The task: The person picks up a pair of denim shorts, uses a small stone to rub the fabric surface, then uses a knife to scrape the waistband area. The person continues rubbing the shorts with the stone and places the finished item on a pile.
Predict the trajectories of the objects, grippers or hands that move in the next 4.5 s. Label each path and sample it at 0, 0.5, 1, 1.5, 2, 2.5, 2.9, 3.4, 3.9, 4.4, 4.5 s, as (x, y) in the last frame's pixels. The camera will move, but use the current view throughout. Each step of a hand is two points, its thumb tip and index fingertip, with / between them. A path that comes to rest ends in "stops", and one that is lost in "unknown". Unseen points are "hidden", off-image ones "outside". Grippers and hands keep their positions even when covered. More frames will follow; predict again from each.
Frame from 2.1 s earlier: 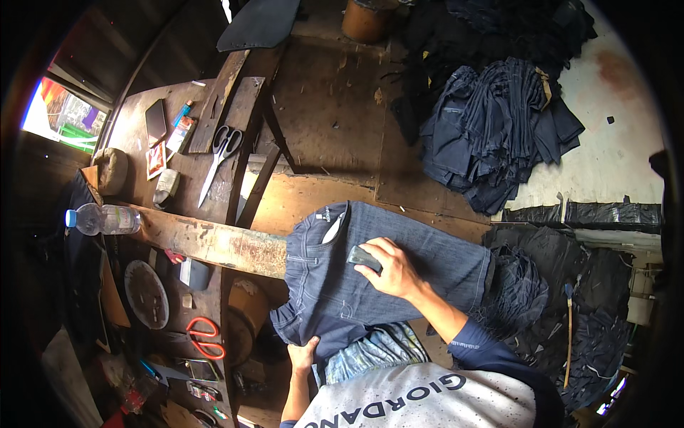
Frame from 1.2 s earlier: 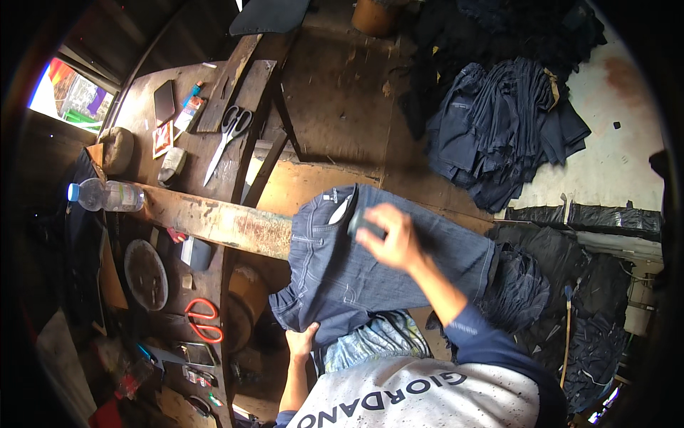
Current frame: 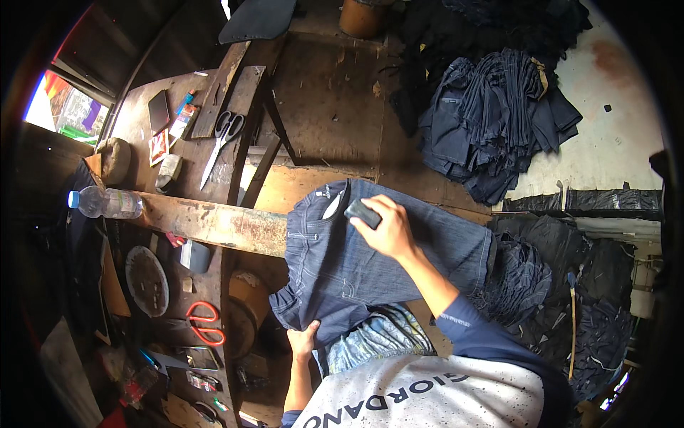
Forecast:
small grey rubbing stone: (362, 214) (369, 240) (369, 249) (389, 183) (385, 208) (384, 248) (386, 254) (386, 241) (390, 228) (388, 247) (378, 296)
right hand: (355, 241)/(363, 225) (363, 244)/(367, 226) (362, 255)/(365, 236) (376, 204)/(386, 189) (379, 217)/(386, 200) (376, 242)/(383, 223) (380, 246)/(386, 229) (381, 250)/(387, 235) (381, 251)/(391, 237) (379, 267)/(389, 253) (371, 296)/(374, 278)

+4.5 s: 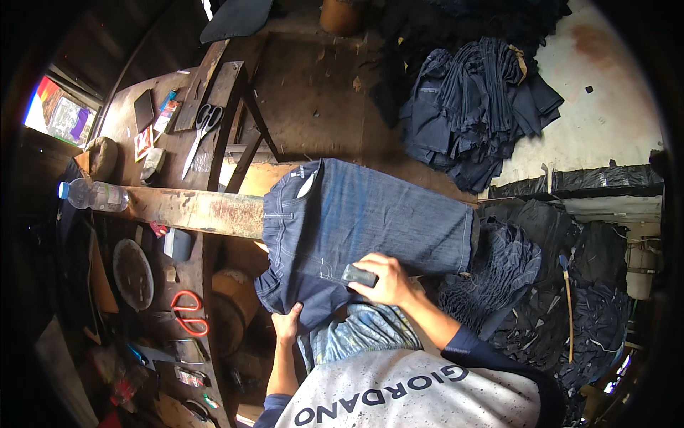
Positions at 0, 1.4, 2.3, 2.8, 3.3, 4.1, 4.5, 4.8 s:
small grey rubbing stone: (359, 276) (369, 255) (380, 235) (382, 232) (384, 222) (369, 262) (371, 271) (380, 248)
left hand: (299, 304)/(293, 300) (316, 313)/(295, 296) (315, 304)/(292, 287) (314, 302)/(296, 287) stops
right hand: (351, 277)/(353, 258) (366, 263)/(376, 245) (370, 234)/(377, 216) (374, 241)/(379, 223) (378, 236)/(389, 222) (365, 275)/(373, 260) (364, 277)/(369, 260) (376, 258)/(386, 239)

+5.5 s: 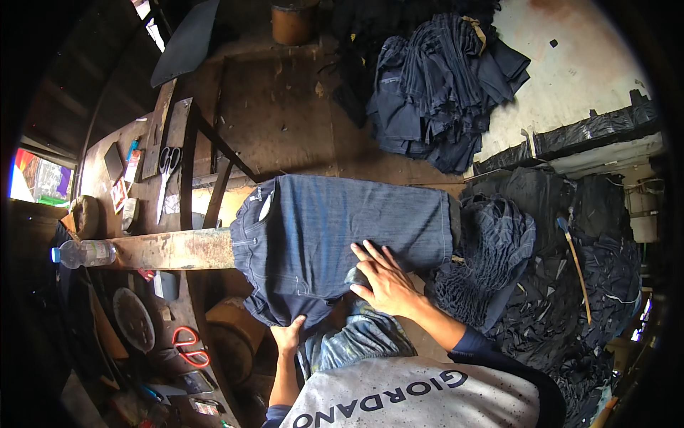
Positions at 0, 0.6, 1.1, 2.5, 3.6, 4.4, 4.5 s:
small grey rubbing stone: (357, 277) (357, 286) (350, 269) (359, 267) (368, 265) (357, 285) (360, 274)
right hand: (354, 289)/(360, 267) (353, 296)/(364, 277) (347, 281)/(352, 256) (359, 275)/(365, 253) (360, 261)/(367, 240) (351, 275)/(360, 258) (353, 271)/(363, 255)

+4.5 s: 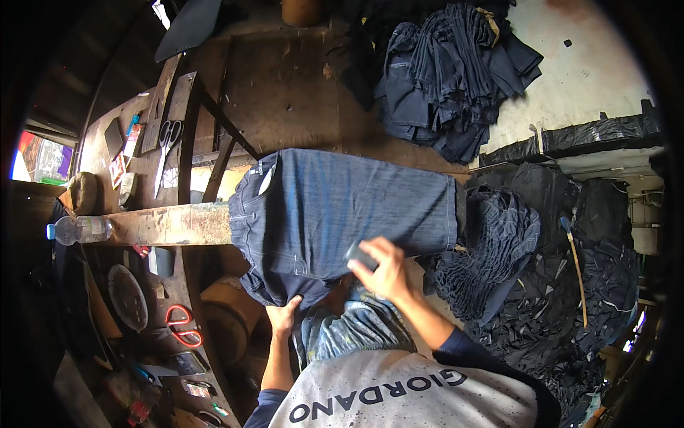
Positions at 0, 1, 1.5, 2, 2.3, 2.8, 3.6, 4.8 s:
small grey rubbing stone: (361, 256) (358, 267) (404, 232) (426, 202) (426, 196) (423, 197) (406, 219) (404, 233)
blue denim shorts: (328, 217) (329, 217) (343, 216) (336, 222) (336, 219) (314, 215) (312, 223) (312, 223)
left hand: (299, 298)/(282, 283) (296, 294)/(279, 279) (327, 305)/(321, 290) (404, 173)/(393, 170) (407, 167)/(397, 168) (378, 188)/(357, 166) (74, 314)/(48, 317) (65, 294)/(44, 301)
right hand: (354, 252)/(365, 236) (351, 265)/(362, 252) (387, 237)/(399, 232) (413, 207)/(425, 204) (417, 201)/(426, 200) (421, 187)/(422, 183) (391, 210)/(423, 182) (331, 229)/(342, 209)

